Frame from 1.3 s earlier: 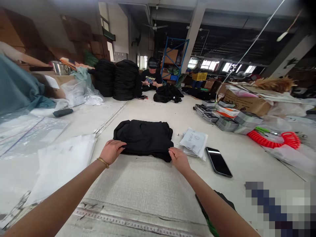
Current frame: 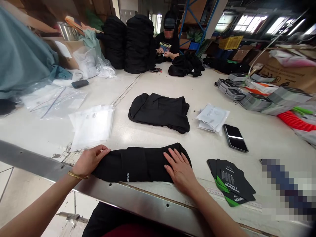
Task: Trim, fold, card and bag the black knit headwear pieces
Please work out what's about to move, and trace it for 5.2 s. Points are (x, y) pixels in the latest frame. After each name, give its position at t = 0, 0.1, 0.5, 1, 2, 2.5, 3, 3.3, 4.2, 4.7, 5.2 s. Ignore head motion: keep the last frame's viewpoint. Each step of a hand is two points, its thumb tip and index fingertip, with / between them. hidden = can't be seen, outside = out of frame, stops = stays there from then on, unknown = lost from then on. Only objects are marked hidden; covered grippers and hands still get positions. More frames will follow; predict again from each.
black knit headwear piece: (141, 164) (140, 165) (155, 168) (158, 161) (158, 167) (162, 163) (144, 168) (154, 179) (154, 177) (141, 174) (139, 170)
black and green header card: hidden hidden hidden hidden hidden hidden hidden (231, 177) (242, 179) (153, 174) (149, 172)
left hand: (110, 151)/(110, 154) (110, 152)/(107, 155) (147, 151)/(151, 151) unknown
right hand: (167, 166)/(164, 154) (168, 166)/(164, 154) (117, 187)/(115, 173) (168, 167)/(166, 167) (162, 181)/(166, 171) (172, 160)/(169, 167) (157, 172)/(153, 176) (169, 175)/(169, 167) (233, 177)/(259, 170) (158, 175)/(165, 152) (153, 172)/(164, 153)

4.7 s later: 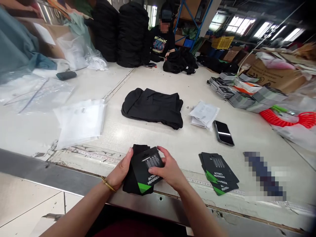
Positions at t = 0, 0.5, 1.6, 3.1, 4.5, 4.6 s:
black knit headwear piece: (136, 170) (136, 166) (142, 172) (134, 173) hidden hidden
black and green header card: (148, 169) (143, 167) (145, 170) (142, 171) hidden hidden
frosted white logo bag: hidden hidden hidden (128, 144) (141, 157) (140, 160)
left hand: (135, 149)/(145, 150) (143, 156)/(144, 150) (143, 162)/(146, 153) (134, 160)/(137, 155) (150, 174)/(153, 153) (143, 166)/(150, 149)

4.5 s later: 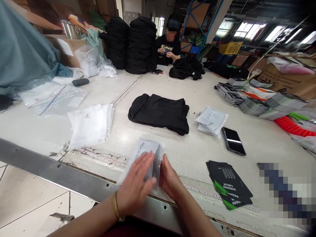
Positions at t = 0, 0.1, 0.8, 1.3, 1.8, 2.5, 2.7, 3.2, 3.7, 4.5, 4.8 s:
frosted white logo bag: (145, 162) (144, 165) (138, 173) (139, 172) (174, 145) (205, 122) stops
black knit headwear piece: (159, 113) (159, 113) (159, 113) (159, 113) (159, 113) (159, 113) (159, 113) (161, 111) (151, 164) (148, 170) (149, 169)
left hand: (154, 180)/(157, 158) (147, 171)/(154, 154) (155, 144)/(155, 145) (150, 139)/(150, 142) (148, 142)/(147, 134) (149, 144)/(151, 136) (144, 132)/(148, 124) (135, 116)/(138, 115) (122, 159)/(120, 153) (108, 180)/(115, 162) (100, 187)/(109, 177)
right hand: (164, 153)/(147, 153) (156, 160)/(144, 155) (158, 145)/(159, 150) (154, 184)/(157, 190) unknown

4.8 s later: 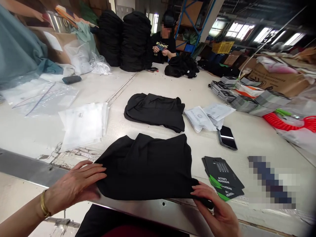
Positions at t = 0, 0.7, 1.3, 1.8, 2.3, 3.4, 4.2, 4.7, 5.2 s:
black knit headwear piece: (147, 167) (145, 165) (147, 166) (147, 172) (159, 156) (161, 161) (148, 184) (152, 164) (152, 159)
left hand: (97, 188)/(106, 177) (106, 150)/(104, 157) (145, 172)/(151, 156) (144, 161)/(149, 158) unknown
right hand: (198, 201)/(196, 195) (188, 150)/(188, 147) (167, 165)/(166, 154) (132, 220)/(128, 197) (170, 157)/(165, 158) (164, 167)/(167, 161) (171, 168)/(155, 167) (155, 161)/(153, 153) (160, 155)/(158, 148)

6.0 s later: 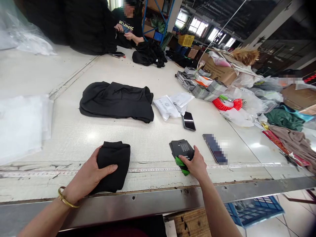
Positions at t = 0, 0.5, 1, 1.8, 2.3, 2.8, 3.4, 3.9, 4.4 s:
black knit headwear piece: (113, 167) (112, 168) (112, 166) (106, 170) (106, 169) (110, 173) (116, 171) (115, 169) (122, 168)
black and green header card: (184, 152) (189, 153) (161, 159) (109, 162) (106, 165) (100, 165) (112, 170) (111, 168) (127, 163)
frosted white logo bag: hidden hidden hidden hidden hidden hidden outside outside (64, 145)
left hand: (118, 162)/(110, 146) (117, 162)/(111, 148) (116, 164)/(112, 147) (110, 163)/(112, 148) (108, 167)/(112, 152) (102, 167)/(111, 156) (62, 135)/(52, 124) (39, 122)/(35, 123) (85, 156)/(81, 158)
right hand: (182, 154)/(196, 146) (192, 152)/(199, 146) (165, 153)/(165, 147) (122, 149)/(122, 147) (119, 153)/(111, 149) (132, 147)/(123, 149) (120, 163)/(120, 156) (119, 162)/(120, 155) (131, 161)/(127, 157)

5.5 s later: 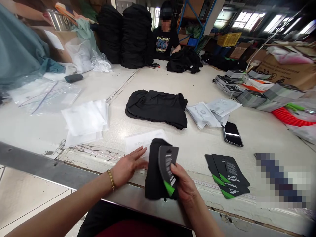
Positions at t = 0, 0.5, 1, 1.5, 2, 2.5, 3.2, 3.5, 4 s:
black knit headwear piece: (157, 170) (155, 178) hidden hidden hidden hidden hidden hidden hidden
black and green header card: (168, 169) (157, 183) hidden hidden hidden hidden hidden hidden hidden
frosted white logo bag: (144, 144) (144, 144) (147, 158) (144, 161) (143, 169) (142, 165) (203, 122) (208, 117) (208, 117)
left hand: (139, 164)/(149, 160) (140, 165)/(162, 158) (165, 187)/(186, 183) (159, 189)/(164, 167) (162, 142)/(163, 140) (157, 134)/(156, 137) (143, 131)/(144, 124) (139, 121)/(144, 114) (140, 111)/(140, 112)
right hand: (171, 163)/(164, 160) (155, 169)/(156, 167) (156, 163)/(154, 156) (163, 152)/(148, 153) (167, 144)/(167, 150) (152, 181)/(156, 190) (216, 129)/(218, 126) (197, 131)/(199, 123) (183, 122)/(181, 121)

